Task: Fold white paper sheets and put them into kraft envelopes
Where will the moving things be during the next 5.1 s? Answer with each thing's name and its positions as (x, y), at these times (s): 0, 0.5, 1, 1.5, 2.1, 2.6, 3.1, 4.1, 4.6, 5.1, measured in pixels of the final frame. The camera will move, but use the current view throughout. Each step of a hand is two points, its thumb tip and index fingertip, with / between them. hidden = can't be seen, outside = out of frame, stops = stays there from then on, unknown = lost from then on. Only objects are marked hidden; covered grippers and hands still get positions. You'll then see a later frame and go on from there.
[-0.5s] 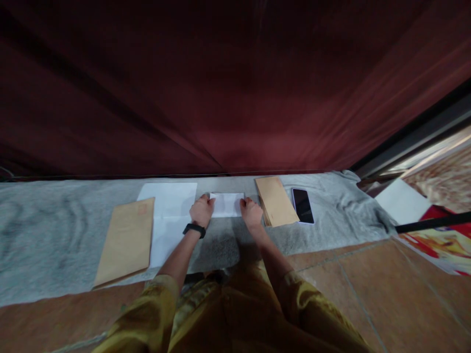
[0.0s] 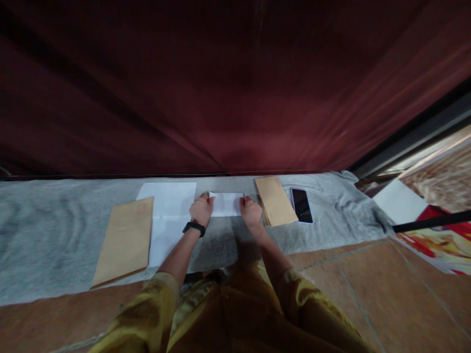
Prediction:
left hand: (212, 198)/(207, 201) (212, 198)/(208, 201) (212, 198)/(208, 201) (213, 198)/(209, 201) (213, 198)/(208, 200) (213, 199)/(208, 197) (226, 215)/(220, 202) (225, 218)/(225, 203) (224, 215)/(221, 202) (219, 215)/(211, 203)
right hand: (242, 200)/(245, 204) (243, 200)/(246, 204) (243, 200)/(245, 204) (243, 201)/(246, 199) (230, 208)/(230, 199) (229, 209)/(230, 198) (231, 208)/(231, 198) (219, 206)/(215, 199) (227, 207)/(227, 198) (238, 207)/(240, 196)

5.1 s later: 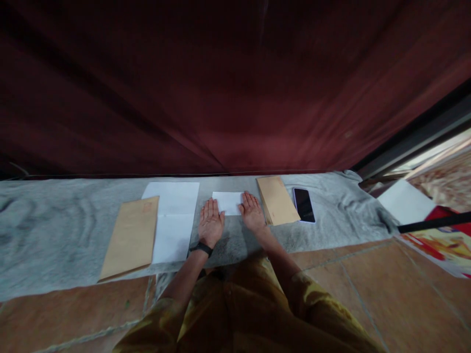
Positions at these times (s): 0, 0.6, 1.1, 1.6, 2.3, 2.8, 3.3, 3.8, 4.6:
folded white paper sheet: (229, 203) (228, 202) (230, 203) (229, 203) (240, 192) (224, 199) (218, 197) (232, 198) (229, 205)
left hand: (222, 214)/(215, 202) (221, 214)/(214, 202) (222, 214)/(215, 201) (222, 214)/(215, 201) (222, 211)/(219, 200) (220, 207)/(220, 205) (212, 202)/(213, 196) (237, 219)/(246, 203) (218, 204)/(212, 195)
right hand: (240, 206)/(242, 195) (229, 211)/(229, 201) (243, 204)/(246, 194) (245, 201)/(246, 197) (249, 192)/(247, 190) (219, 222)/(217, 210) (244, 203)/(247, 195) unknown

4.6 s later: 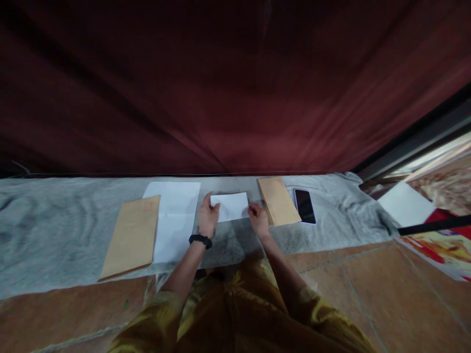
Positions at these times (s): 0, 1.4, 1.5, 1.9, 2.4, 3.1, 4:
left hand: (219, 205)/(213, 196) (228, 237)/(223, 224) (227, 237)/(223, 224) (226, 238)/(223, 224) (223, 238)/(222, 223) (226, 237)/(222, 223) (229, 238)/(224, 223)
right hand: (249, 211)/(247, 207) (215, 214)/(211, 208) (215, 212)/(211, 207) (214, 213)/(211, 206) (224, 234)/(221, 223) (247, 231)/(243, 220) (240, 232)/(237, 221)

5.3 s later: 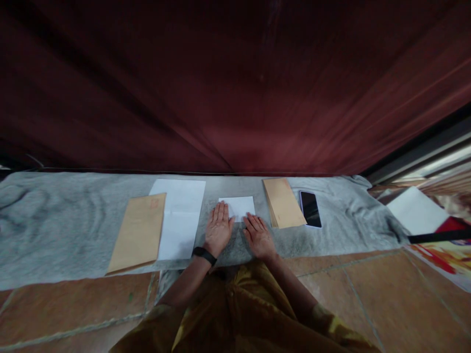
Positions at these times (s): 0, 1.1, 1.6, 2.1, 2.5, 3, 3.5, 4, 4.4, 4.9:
left hand: (233, 219)/(227, 206) (235, 216)/(229, 202) (234, 216)/(228, 202) (225, 211)/(225, 207) (226, 215)/(226, 209) (225, 215)/(225, 205) (223, 217)/(223, 205) (228, 219)/(232, 209) (239, 218)/(232, 205) (235, 219)/(227, 204)
right hand: (245, 231)/(243, 219) (251, 212)/(252, 204) (250, 210)/(249, 212) (253, 211)/(253, 212) (255, 210)/(254, 208) (234, 228)/(231, 216) (241, 231)/(238, 220) (249, 231)/(246, 219) (249, 232)/(246, 219) (247, 226)/(243, 215)

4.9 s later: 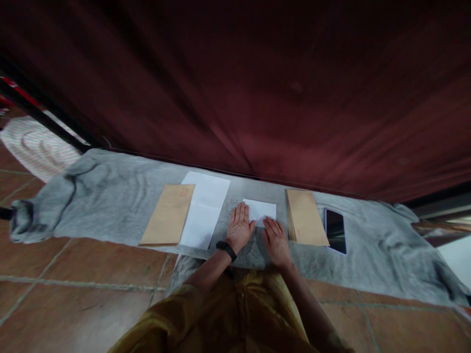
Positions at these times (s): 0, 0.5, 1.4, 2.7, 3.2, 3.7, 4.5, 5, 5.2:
kraft envelope: (169, 215) (169, 215) (169, 215) (173, 213) hidden hidden (221, 215) (216, 219) (220, 220)
left hand: (253, 222)/(248, 206) (252, 236)/(249, 219) (251, 242)/(247, 223) (166, 226)/(155, 221) unknown
right hand: (264, 232)/(261, 220) (248, 214)/(245, 206) (247, 216)/(245, 205) (249, 219)/(248, 208) (249, 219)/(248, 208) (249, 218)/(248, 208) (245, 227)/(241, 226) (244, 231)/(242, 232) (247, 231)/(243, 231)

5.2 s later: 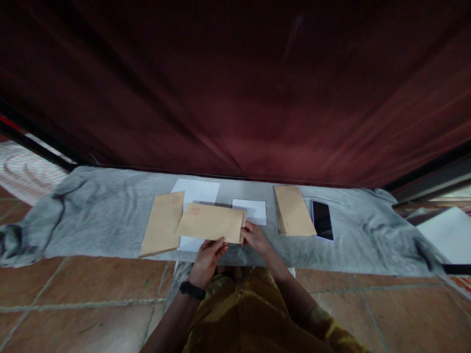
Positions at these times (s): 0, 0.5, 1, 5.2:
kraft envelope: (211, 223) (214, 223) (214, 236) (224, 241)
left hand: (227, 239)/(222, 239) (230, 245)/(228, 245) (227, 252)/(225, 221) (222, 259)/(231, 226)

